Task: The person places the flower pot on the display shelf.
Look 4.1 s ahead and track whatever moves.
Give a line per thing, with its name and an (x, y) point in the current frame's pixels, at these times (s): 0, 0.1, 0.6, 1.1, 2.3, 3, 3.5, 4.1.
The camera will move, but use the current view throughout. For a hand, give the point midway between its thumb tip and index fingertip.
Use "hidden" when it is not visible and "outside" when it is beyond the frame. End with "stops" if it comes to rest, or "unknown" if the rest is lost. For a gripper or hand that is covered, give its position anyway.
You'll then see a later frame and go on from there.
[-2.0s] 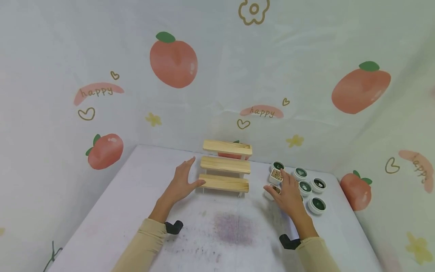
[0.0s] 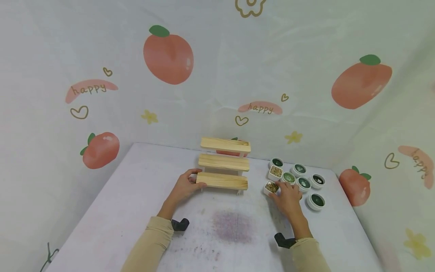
square white pot with pebbles: (271, 189) (271, 188) (272, 182) (265, 173) (229, 140) (212, 135) (208, 137) (208, 137)
right hand: (272, 190) (272, 189) (270, 182) (265, 173) (228, 140) (212, 132) stops

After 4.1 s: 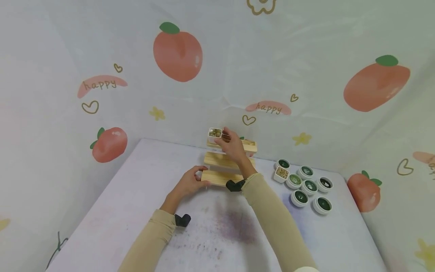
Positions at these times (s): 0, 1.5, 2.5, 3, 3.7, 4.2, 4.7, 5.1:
square white pot with pebbles: (281, 175) (281, 175) (281, 172) (280, 174) (281, 166) (278, 159) (270, 152) (259, 146)
right hand: (217, 133) (270, 157) (280, 172) (279, 171) (278, 165) (273, 158) (266, 151) (256, 144)

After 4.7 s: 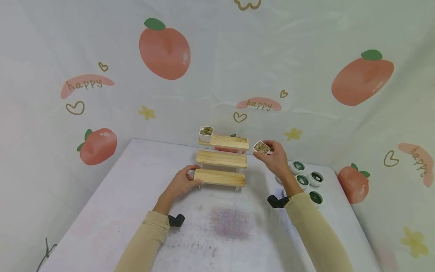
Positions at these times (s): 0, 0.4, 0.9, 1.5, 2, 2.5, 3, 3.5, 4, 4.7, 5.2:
square white pot with pebbles: (261, 149) (250, 144) (238, 138) (228, 134) (224, 134) stops
right hand: (258, 148) (247, 142) (237, 137) (227, 132) (223, 132) (227, 132) (241, 133) (264, 143) (270, 151) (273, 158) (275, 160)

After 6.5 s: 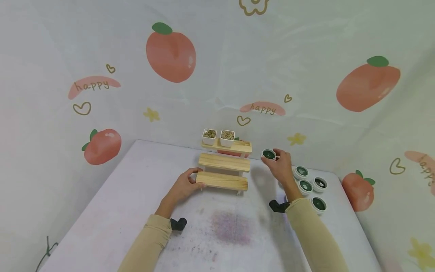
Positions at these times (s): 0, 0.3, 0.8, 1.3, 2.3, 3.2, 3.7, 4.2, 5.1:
round white pot with dark green inside: (268, 156) (263, 150) (252, 143) (246, 140) stops
right hand: (267, 155) (261, 149) (251, 142) (245, 139) (247, 142) (275, 162) (285, 173) (288, 178) (288, 180)

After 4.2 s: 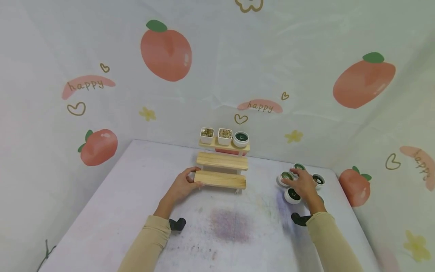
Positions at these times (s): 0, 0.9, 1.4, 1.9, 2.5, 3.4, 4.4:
round white pot with light green inside: (285, 178) (287, 178) (289, 171) (279, 163) (259, 163) (228, 158) (206, 156)
right hand: (286, 175) (286, 177) (287, 170) (277, 162) (257, 163) (225, 159) (204, 156)

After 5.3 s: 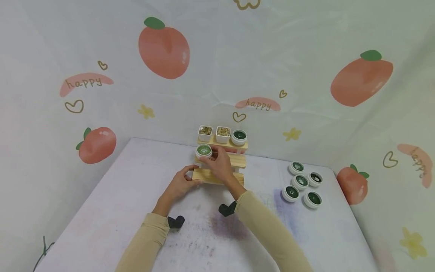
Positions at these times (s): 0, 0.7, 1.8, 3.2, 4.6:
round white pot with dark green inside: (291, 193) (291, 193) (291, 193) (290, 192) (278, 178)
right hand: (202, 153) (226, 158) (281, 169) (288, 190) (276, 176)

